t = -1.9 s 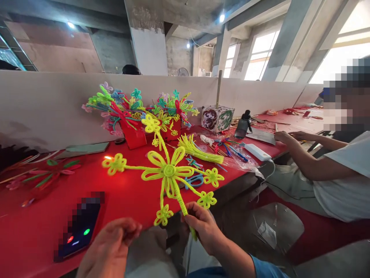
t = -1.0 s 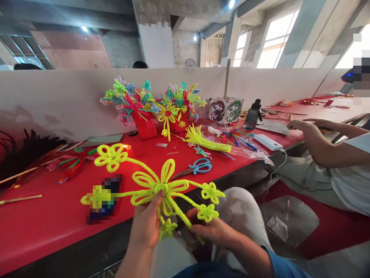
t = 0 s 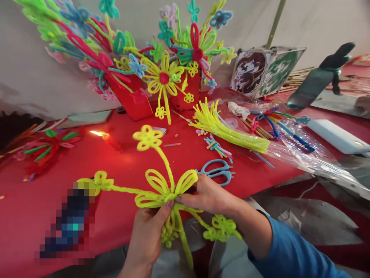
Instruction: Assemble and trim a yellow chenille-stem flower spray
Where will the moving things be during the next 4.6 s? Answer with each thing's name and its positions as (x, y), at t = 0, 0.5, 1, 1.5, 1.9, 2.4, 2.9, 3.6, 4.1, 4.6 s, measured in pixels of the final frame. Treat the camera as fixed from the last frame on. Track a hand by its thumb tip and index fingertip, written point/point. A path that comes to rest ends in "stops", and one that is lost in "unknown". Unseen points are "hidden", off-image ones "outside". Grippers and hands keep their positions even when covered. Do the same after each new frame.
yellow chenille flower spray: (172, 199) (177, 203) (176, 202) (176, 202) (176, 202) (176, 200) (178, 198) (178, 200) stops
left hand: (173, 199)/(170, 184) (178, 205)/(173, 186) (179, 201)/(178, 187) (177, 199)/(173, 183) (177, 198)/(172, 181) (180, 203)/(178, 184) (175, 199)/(175, 183) (173, 198)/(172, 182) (173, 201)/(175, 188) (173, 197)/(174, 182)
right hand: (176, 200)/(164, 195) (180, 203)/(171, 203) (180, 201)/(175, 205) (180, 202)/(179, 207) (181, 202)/(180, 208) (180, 199)/(171, 193) (181, 197)/(173, 188) (182, 197)/(173, 188) (183, 197)/(174, 186) (182, 199)/(173, 191)

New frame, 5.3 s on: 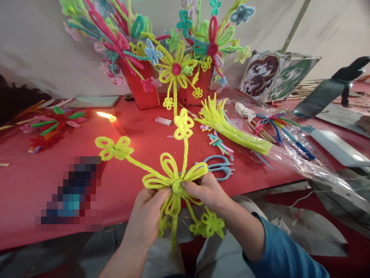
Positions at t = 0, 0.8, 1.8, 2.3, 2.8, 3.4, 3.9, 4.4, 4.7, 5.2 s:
left hand: (174, 184)/(178, 172) (174, 183)/(177, 171) (175, 184)/(177, 171) (175, 183)/(176, 170) (174, 182)/(176, 172) (172, 183)/(175, 174) (152, 178)/(155, 174) (157, 184)/(154, 186) (150, 182)/(149, 171) (167, 186)/(172, 184)
right hand: (181, 183)/(173, 176) (181, 181)/(174, 174) (177, 191)/(170, 184) (179, 191)/(170, 185) (179, 187)/(170, 179) (180, 185)/(172, 176) (181, 185)/(177, 181) (184, 180)/(179, 172) (182, 183)/(178, 177) (181, 184)/(175, 177)

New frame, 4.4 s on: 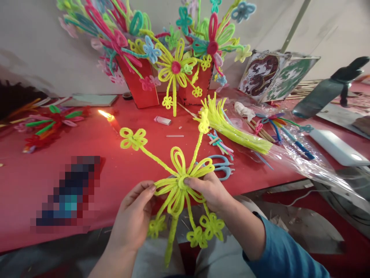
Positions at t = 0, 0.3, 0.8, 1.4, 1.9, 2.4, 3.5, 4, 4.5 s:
yellow chenille flower spray: (182, 182) (180, 184) (180, 186) (180, 188) (181, 186) (180, 186) stops
left hand: (156, 184)/(154, 186) (149, 183)/(149, 172) (166, 187)/(171, 184) (171, 186)/(172, 189) (171, 185)/(173, 188) (170, 184)/(172, 187) (171, 185)/(172, 191) (171, 187)/(171, 191) (171, 183)/(171, 189)
right hand: (184, 181)/(179, 172) (182, 183)/(178, 177) (181, 185)/(175, 177) (181, 186)/(176, 180) (181, 184)/(176, 179) (181, 185)/(174, 178) (181, 186)/(174, 183) (180, 189)/(173, 185) (179, 187)/(177, 188)

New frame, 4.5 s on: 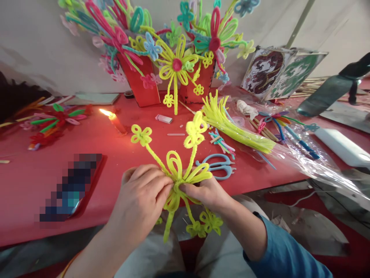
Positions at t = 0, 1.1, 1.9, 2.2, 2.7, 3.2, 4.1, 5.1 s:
yellow chenille flower spray: (179, 187) (180, 185) (181, 181) (181, 179) (181, 179) (179, 179) (180, 183) (179, 184)
left hand: (171, 182)/(171, 187) (170, 182)/(173, 188) (170, 183)/(173, 180) (173, 182)/(175, 180) (173, 181)/(175, 181) (172, 183)/(175, 184) (170, 179)/(172, 181) (171, 179)/(173, 186)
right hand: (179, 185)/(177, 186) (181, 183)/(178, 182) (181, 181)/(178, 176) (182, 180)/(177, 177) (182, 180)/(177, 178) (180, 179)/(177, 180) stops

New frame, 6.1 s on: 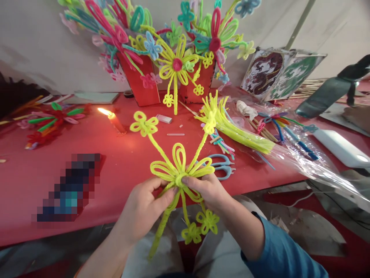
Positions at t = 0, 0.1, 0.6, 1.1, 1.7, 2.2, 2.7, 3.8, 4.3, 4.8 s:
yellow chenille flower spray: (180, 180) (180, 180) (180, 179) (181, 177) (182, 176) (180, 179) (182, 179) (178, 187) stops
left hand: (179, 187)/(177, 188) (178, 185)/(177, 187) (176, 186)/(178, 183) (167, 189)/(166, 189) (173, 182)/(175, 187) (170, 186)/(172, 192) (169, 182)/(169, 187) (174, 184)/(177, 174) unknown
right hand: (182, 178)/(180, 172) (182, 178)/(179, 172) (181, 179)/(177, 172) (183, 176)/(180, 169) (183, 175)/(182, 174) (182, 179)/(177, 176) (182, 178)/(177, 172) (179, 186)/(171, 177) (179, 184)/(171, 173) (179, 184)/(172, 174)

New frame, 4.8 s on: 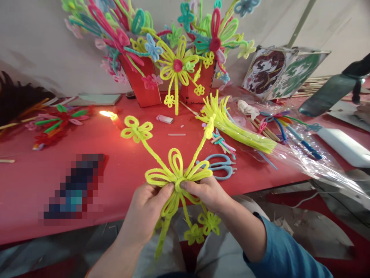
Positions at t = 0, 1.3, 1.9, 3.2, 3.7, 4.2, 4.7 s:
yellow chenille flower spray: (179, 185) (154, 212) hidden hidden hidden hidden hidden
left hand: (175, 181)/(180, 177) (152, 222)/(155, 223) unknown
right hand: (180, 184)/(172, 173) (188, 210)/(189, 210) unknown

